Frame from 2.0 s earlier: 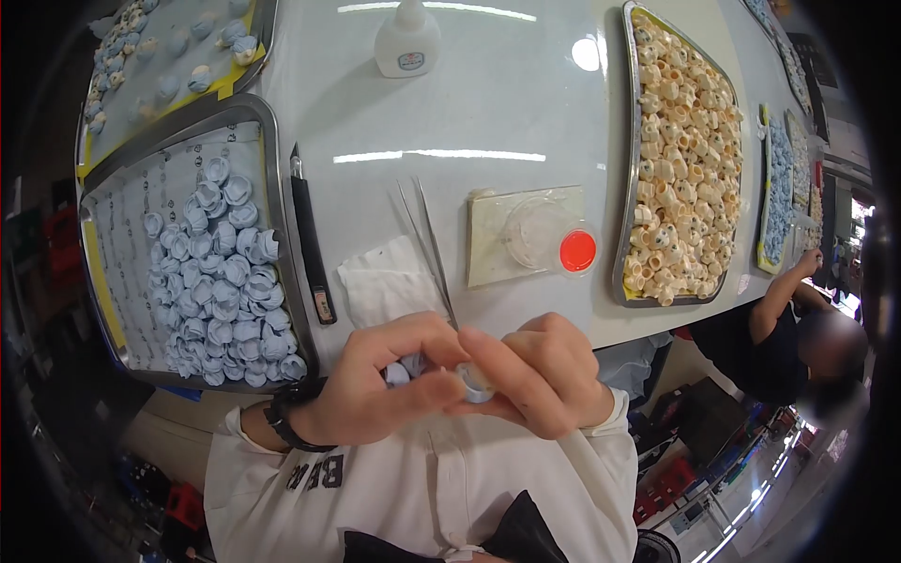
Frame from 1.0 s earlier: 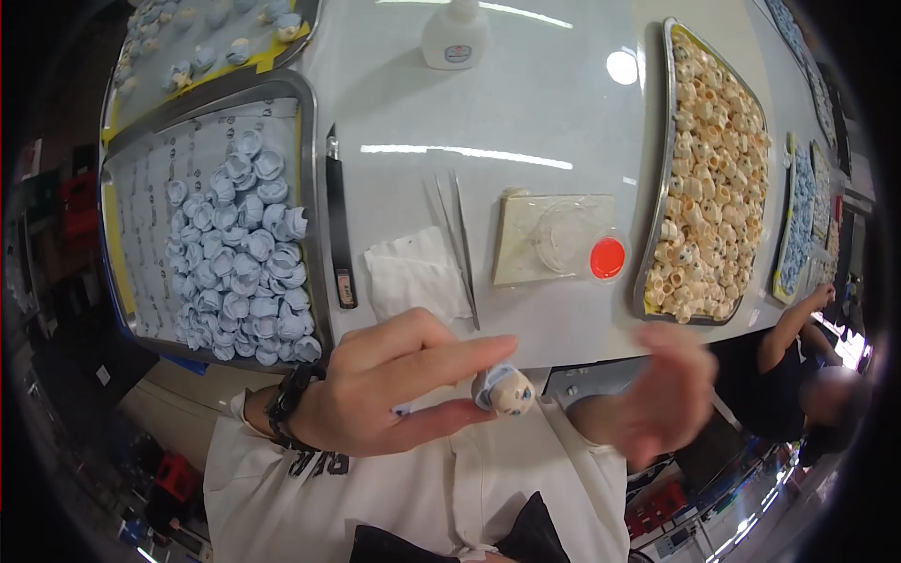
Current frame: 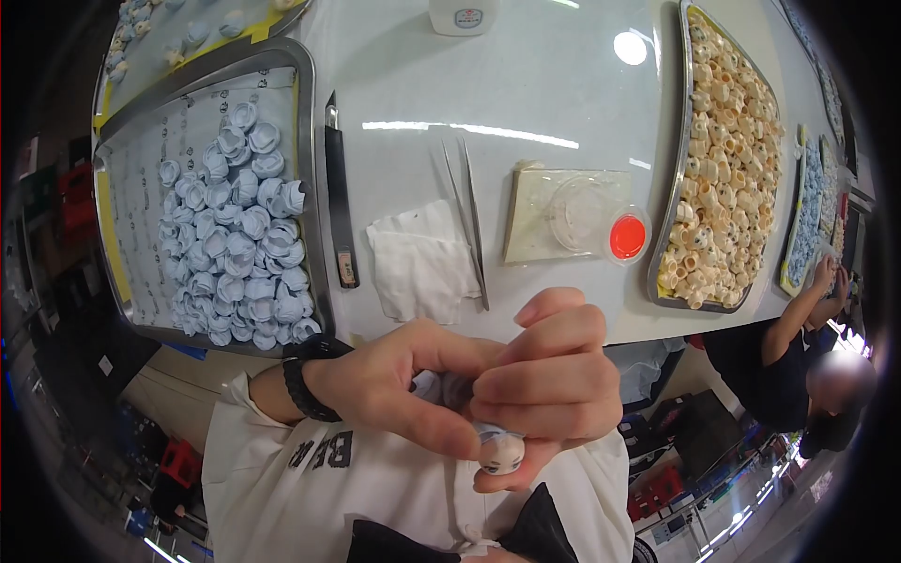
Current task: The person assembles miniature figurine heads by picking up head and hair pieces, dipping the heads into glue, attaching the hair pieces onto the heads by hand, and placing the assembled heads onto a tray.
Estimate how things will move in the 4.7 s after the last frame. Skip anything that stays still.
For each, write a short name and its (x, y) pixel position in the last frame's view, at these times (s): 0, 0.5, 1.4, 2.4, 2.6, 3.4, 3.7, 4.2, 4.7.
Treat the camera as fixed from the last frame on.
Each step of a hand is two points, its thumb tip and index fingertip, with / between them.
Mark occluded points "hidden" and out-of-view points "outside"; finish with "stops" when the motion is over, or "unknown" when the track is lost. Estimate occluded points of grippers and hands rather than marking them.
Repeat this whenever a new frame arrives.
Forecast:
figurine head with blue hair: (497, 448) (484, 459) (492, 408) (485, 400) (463, 359) (480, 387) (462, 383) (466, 381) (443, 380)
light blue hair pieces: (428, 386) (426, 405) (433, 366) (419, 359) (399, 344) (408, 366) (399, 360) (395, 367) (382, 363)
left hand: (464, 461)/(510, 413) (445, 477)/(519, 416) (448, 412)/(522, 331) (451, 408)/(499, 357) (404, 368)/(496, 337) (434, 407)/(506, 335) (401, 381)/(507, 344) (432, 422)/(484, 320) (374, 394)/(484, 324)
right hand: (472, 453)/(480, 402) (461, 458)/(466, 404) (460, 433)/(489, 348) (462, 447)/(457, 353) (487, 412)/(488, 316) (515, 340)/(523, 315) (517, 340)/(527, 318) (506, 326)/(514, 306) (500, 330)/(500, 299)

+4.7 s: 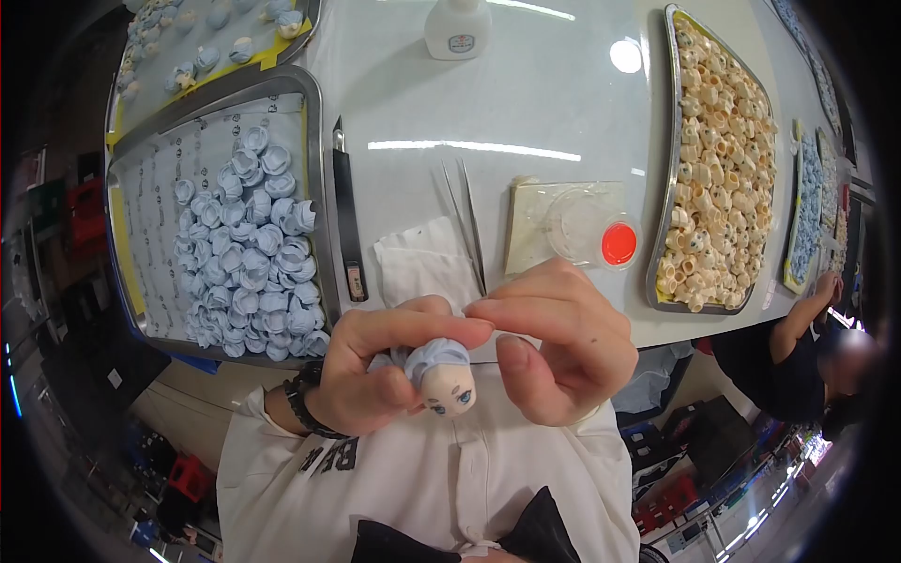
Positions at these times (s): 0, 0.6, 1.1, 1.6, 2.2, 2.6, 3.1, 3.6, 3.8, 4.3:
figurine head with blue hair: (442, 377) (459, 393) (413, 397) (425, 382) (448, 404) (453, 413) (449, 409) (445, 403) (432, 409) (451, 410)
light blue hair pieces: (387, 362) (393, 376) (360, 374) (376, 377) (393, 380) (398, 384) (400, 377) (399, 380) stops
left hand: (378, 386)/(480, 328) (411, 418)/(475, 336) (358, 435)/(441, 337) (352, 363)/(483, 350) (383, 414)/(485, 343) (393, 436)/(491, 351) (383, 416)/(501, 354) (340, 388)/(510, 368) (331, 393)/(497, 380) (386, 426)/(487, 357)
right hand: (495, 333)/(492, 303) (490, 341)/(491, 316) (525, 334)/(529, 310) (481, 342)/(495, 316) (482, 335)/(540, 391) (472, 346)/(565, 393) (467, 350)/(558, 394) (468, 348)/(555, 396) (498, 362)/(528, 353) (495, 356)/(494, 329)

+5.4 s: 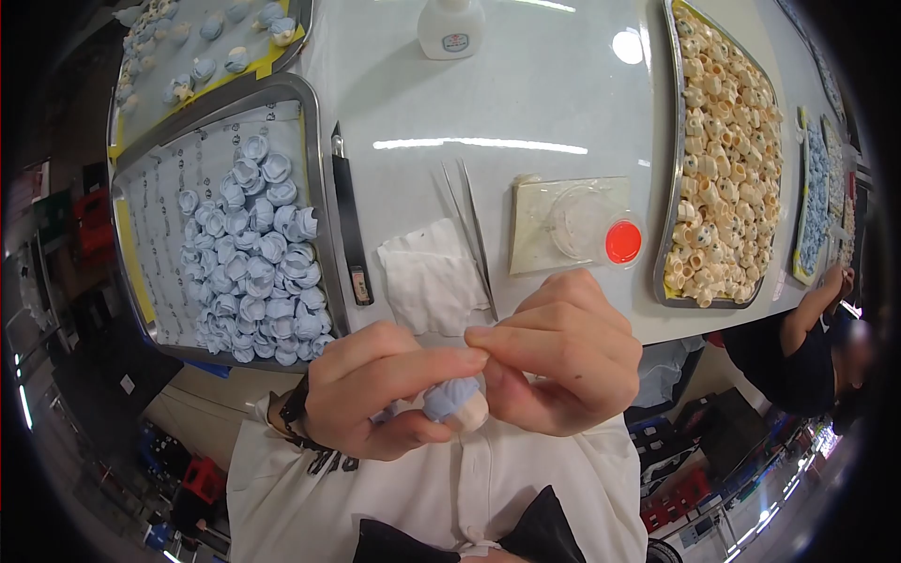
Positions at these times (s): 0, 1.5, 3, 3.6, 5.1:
figurine head with blue hair: (458, 403) (457, 398) (385, 355) (241, 32) (241, 32)
light blue hair pieces: (386, 412) (375, 407) hidden (231, 311) (435, 344)
left hand: (456, 448)/(462, 358) (454, 428)/(462, 354) (335, 363)/(391, 306) (235, 225)/(308, 184) (497, 385)/(489, 325)
right hand: (488, 351)/(491, 333) (510, 363)/(497, 338) (501, 334)/(502, 324) outside (587, 383)/(559, 347)

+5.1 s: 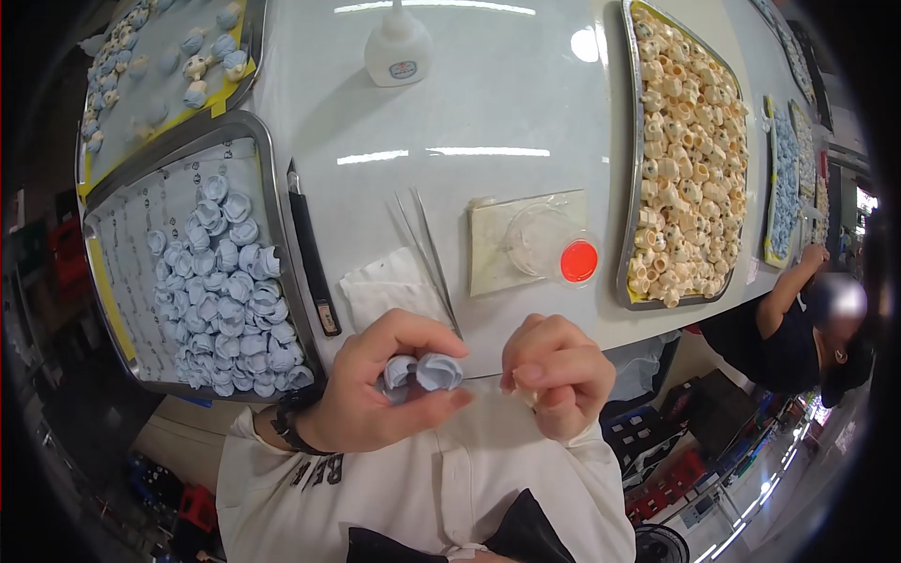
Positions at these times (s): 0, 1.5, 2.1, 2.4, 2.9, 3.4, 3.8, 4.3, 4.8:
beige figurine head: (525, 390) (648, 340) (587, 269) (583, 265) (591, 270) (596, 275) (492, 388) (468, 375) (466, 379)
light blue hair pieces: (398, 376) (392, 372) (385, 367) (385, 366) (386, 365) (383, 363) (387, 364) (385, 362) (402, 376)
left hand: (461, 409)/(448, 354) (430, 394)/(451, 332) (431, 396)/(450, 338) (432, 400)/(451, 342) (432, 394)/(444, 324) (428, 387)/(443, 329) (431, 390)/(442, 333) (439, 392)/(447, 340) (452, 392)/(462, 362)
right hand: (545, 404)/(515, 373) (625, 357)/(665, 325) (582, 288)/(603, 255) (582, 281)/(598, 247) (582, 289)/(606, 263) (589, 290)/(615, 268) (482, 401)/(500, 377) (461, 400)/(469, 359) (472, 377)/(460, 335)

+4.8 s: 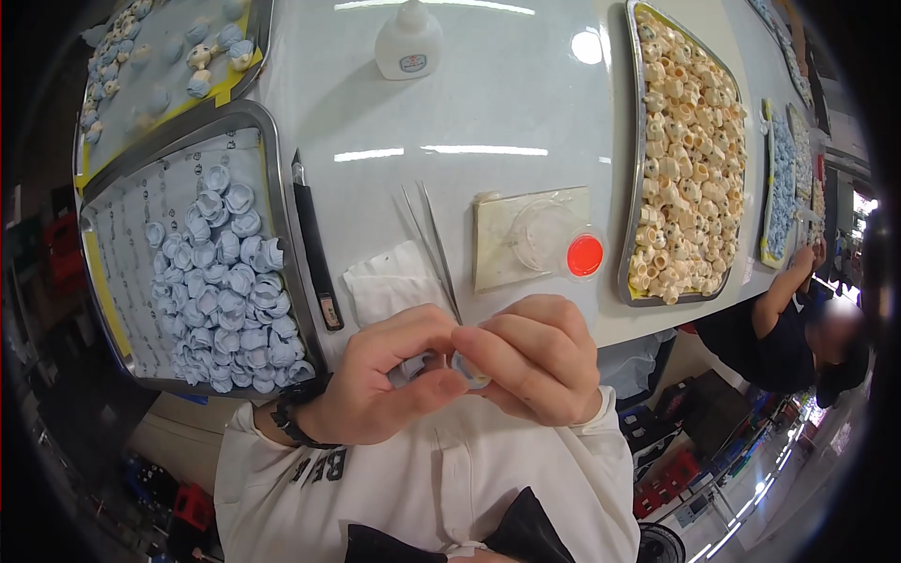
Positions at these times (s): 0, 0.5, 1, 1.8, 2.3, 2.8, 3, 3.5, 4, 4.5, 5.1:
beige figurine head: (476, 372) (484, 383) (493, 396) (492, 377) (472, 368) (169, 73) stops
light blue hair piece: (463, 369) (460, 374) (470, 395) (475, 387) (465, 388) (156, 81) (159, 77) (167, 66) stops
beige figurine head: hidden hidden hidden hidden hidden hidden hidden hidden (534, 386) (528, 367) (512, 400)
light blue hair piece: hidden hidden hidden hidden hidden hidden hidden (434, 363) (453, 372) (443, 348) (402, 283)
light blue hair pieces: (411, 369) (406, 384) hidden hidden hidden (143, 107) (112, 169) (406, 393) (412, 394) (397, 381) (393, 339)
left hand: (463, 384)/(470, 355) (466, 394)/(474, 365) (483, 436)/(458, 365) (482, 407)/(463, 349) (472, 396)/(434, 342) (163, 97)/(154, 86) (146, 117)/(139, 74) (404, 326)/(469, 357) (428, 338)/(476, 359) (415, 331)/(467, 324) (376, 280)/(422, 259)
right hand: (480, 370)/(472, 326) (471, 367)/(460, 337) (452, 384)/(494, 379) (475, 367)/(500, 350) (469, 364)/(477, 329) (633, 290)/(680, 250) (715, 245)/(735, 224) (695, 217)/(700, 203) (529, 456)/(515, 405) (501, 389)/(520, 360) (499, 406)/(518, 364)

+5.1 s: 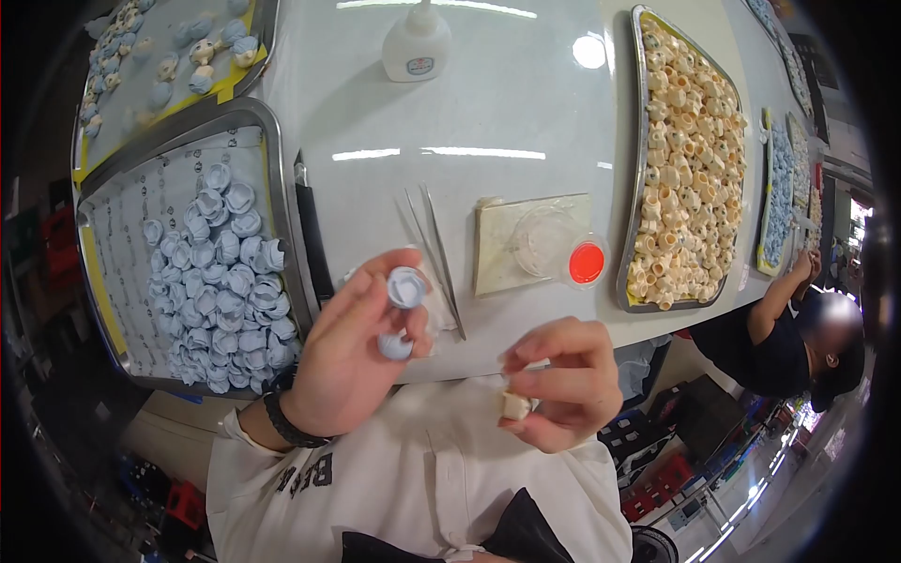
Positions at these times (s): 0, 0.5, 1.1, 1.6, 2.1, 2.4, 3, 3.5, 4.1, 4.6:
beige figurine head: (514, 405) (601, 277) (597, 270) (553, 310) (494, 359) (474, 357) (486, 417) (487, 393) (490, 420) hidden
light blue hair piece: (405, 287) (457, 341) (462, 344) (463, 340) (463, 352) (457, 352) (467, 412) (471, 394) hidden hidden
light blue hair pieces: (396, 343) (420, 332) (417, 333) (413, 329) (411, 338) (402, 337) (420, 363) (418, 355) (433, 372) hidden
left hand: (379, 285)/(425, 263) (426, 337)/(464, 310) (435, 357)/(464, 309) (437, 365)/(456, 310) (436, 365)/(451, 311) (442, 376)/(450, 328) (450, 428)/(447, 327) (462, 413)/(461, 302) (462, 449)/(478, 376) (145, 119)/(138, 101)
right hand: (500, 411)/(521, 371) (584, 296)/(624, 262) (582, 291)/(609, 262) unknown

